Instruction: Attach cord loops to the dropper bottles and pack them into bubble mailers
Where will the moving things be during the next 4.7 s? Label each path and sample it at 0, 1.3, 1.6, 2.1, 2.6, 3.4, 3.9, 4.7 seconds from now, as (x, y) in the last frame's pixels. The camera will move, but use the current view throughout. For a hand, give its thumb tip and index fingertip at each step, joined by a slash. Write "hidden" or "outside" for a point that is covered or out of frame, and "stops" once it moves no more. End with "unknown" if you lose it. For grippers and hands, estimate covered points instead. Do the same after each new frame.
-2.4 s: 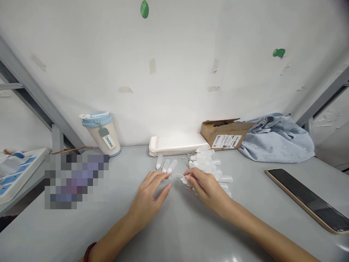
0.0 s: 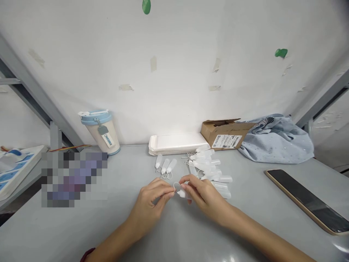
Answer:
small translucent dropper bottle: (185, 194) (188, 203) (187, 204) (178, 181) (156, 161) stops
small translucent dropper bottle: hidden hidden hidden hidden (192, 186) (187, 184) (188, 190) (186, 194)
left hand: (173, 192)/(181, 196) (176, 202)/(178, 211) (177, 206)/(179, 209) (166, 185)/(166, 192) (175, 196)/(179, 199) (170, 189)/(172, 177) (175, 189)/(177, 195) (177, 191)/(178, 202)
right hand: (184, 184)/(179, 186) (187, 188)/(180, 187) (186, 189)/(179, 188) (186, 183)/(184, 170) (192, 181)/(190, 180) (187, 185)/(183, 185) (186, 184)/(186, 196) (183, 189)/(183, 198)

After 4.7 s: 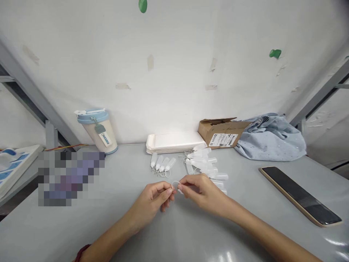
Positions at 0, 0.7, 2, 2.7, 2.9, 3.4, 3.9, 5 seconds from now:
small translucent dropper bottle: (183, 191) (183, 192) (184, 197) (184, 202) (184, 203) (156, 157) (156, 159) (152, 156)
left hand: (174, 188)/(174, 199) (175, 189)/(174, 201) (179, 207)/(179, 209) (178, 204)/(174, 214) (176, 203)/(173, 215) (153, 167)/(151, 174) (155, 169)/(153, 171) (159, 175)/(158, 161)
right hand: (180, 186)/(180, 195) (180, 187)/(180, 197) (179, 183)/(179, 193) (178, 187)/(183, 199) (177, 187)/(180, 197) (191, 174)/(195, 183) (195, 174)/(201, 185) (215, 203)/(213, 205)

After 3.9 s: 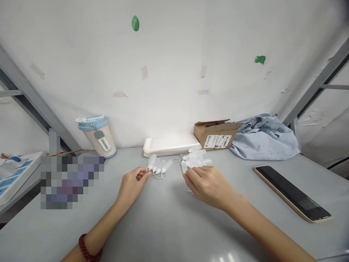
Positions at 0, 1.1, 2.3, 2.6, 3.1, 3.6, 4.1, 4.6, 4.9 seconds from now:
small translucent dropper bottle: (152, 162) (149, 158) (144, 161) stops
small translucent dropper bottle: hidden (200, 202) (180, 191) (179, 188) (178, 191) (178, 198) (176, 203) (176, 203) (177, 196)
left hand: (151, 171)/(149, 173) (155, 177)/(155, 163) (161, 183)/(169, 181) (163, 185)/(167, 191) (163, 186)/(168, 192) (166, 195)/(172, 200) (166, 201)/(170, 209) (167, 201)/(171, 208) (166, 199)/(171, 197)
right hand: (187, 174)/(194, 185) (207, 203)/(206, 204) (177, 194)/(177, 188) (176, 192)/(176, 186) (175, 194)/(175, 190) (177, 201)/(180, 203) (175, 205)/(180, 208) (175, 206)/(179, 208) (174, 200)/(179, 203)

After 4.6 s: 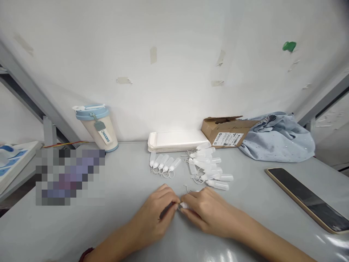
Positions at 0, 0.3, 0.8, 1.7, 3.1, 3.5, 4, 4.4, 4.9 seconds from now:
small translucent dropper bottle: (168, 164) (168, 164) (168, 164) (168, 164) (168, 164) (168, 164) (168, 164) (168, 164) (176, 169)
small translucent dropper bottle: (163, 162) (163, 162) (163, 162) (163, 162) (163, 162) (163, 162) (163, 162) (163, 162) (170, 166)
small translucent dropper bottle: (158, 161) (158, 161) (158, 161) (158, 161) (158, 161) (158, 161) (158, 161) (158, 161) (164, 165)
small translucent dropper bottle: (186, 205) (187, 198) (186, 203) (188, 197) (156, 157) (156, 157) (156, 155) (153, 159) (160, 163)
small translucent dropper bottle: hidden hidden hidden hidden (201, 194) (203, 197) (203, 195) (202, 196) (185, 191)
left hand: (176, 204)/(180, 212) (176, 201)/(181, 199) (177, 200)/(178, 210) (176, 195)/(178, 203) (153, 165)/(150, 171) (149, 165)/(147, 158) (160, 172)/(161, 161) (154, 167)/(155, 163) (159, 172)/(158, 161)
right hand: (184, 209)/(188, 211) (184, 203)/(188, 205) (182, 208)/(188, 210) (185, 200)/(188, 202) (202, 194)/(208, 196) (206, 202)/(203, 197) (209, 201)/(205, 197) (210, 199)/(206, 198) (190, 195)/(185, 190)

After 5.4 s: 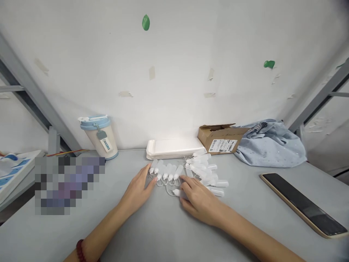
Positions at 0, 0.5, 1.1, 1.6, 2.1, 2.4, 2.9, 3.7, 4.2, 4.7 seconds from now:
small translucent dropper bottle: (181, 193) (181, 191) (181, 191) (181, 189) (182, 188) (191, 178) (184, 184) (182, 185) stops
left hand: (156, 176)/(153, 163) (163, 186)/(159, 164) (160, 187)/(160, 189) (164, 192)/(172, 187) (166, 194)/(176, 189) (166, 195)/(175, 184) (170, 192)/(174, 185) (167, 182)/(170, 188) (167, 184)/(170, 191) (167, 183)/(169, 192)
right hand: (185, 197)/(183, 194) (184, 195)/(181, 192) (184, 193)/(183, 193) (182, 192)/(182, 191) (183, 192)/(182, 189) (192, 183)/(189, 179) (187, 189)/(185, 186) (186, 188)/(183, 187) stops

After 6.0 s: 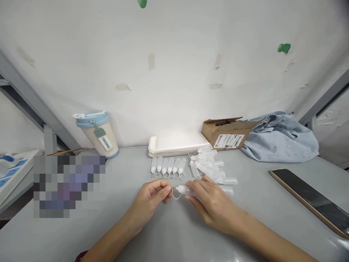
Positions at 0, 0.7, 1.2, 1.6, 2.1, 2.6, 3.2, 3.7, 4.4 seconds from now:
small translucent dropper bottle: (185, 190) (185, 192) (185, 191) (186, 190) (185, 194) (184, 196) (186, 196) (172, 170) (161, 164)
left hand: (171, 186)/(173, 196) (171, 186)/(173, 196) (171, 186)/(173, 195) (171, 186)/(173, 195) (173, 190)/(173, 199) (176, 194)/(175, 204) (177, 197)/(174, 207) (164, 185)/(164, 192) (160, 175)/(158, 181)
right hand: (191, 195)/(186, 192) (191, 196)/(186, 194) (191, 196)/(186, 194) (192, 195)/(187, 193) (192, 196)/(188, 199) (191, 197)/(186, 199) (192, 198)/(187, 200) (196, 178)/(190, 167) (204, 173)/(197, 167)

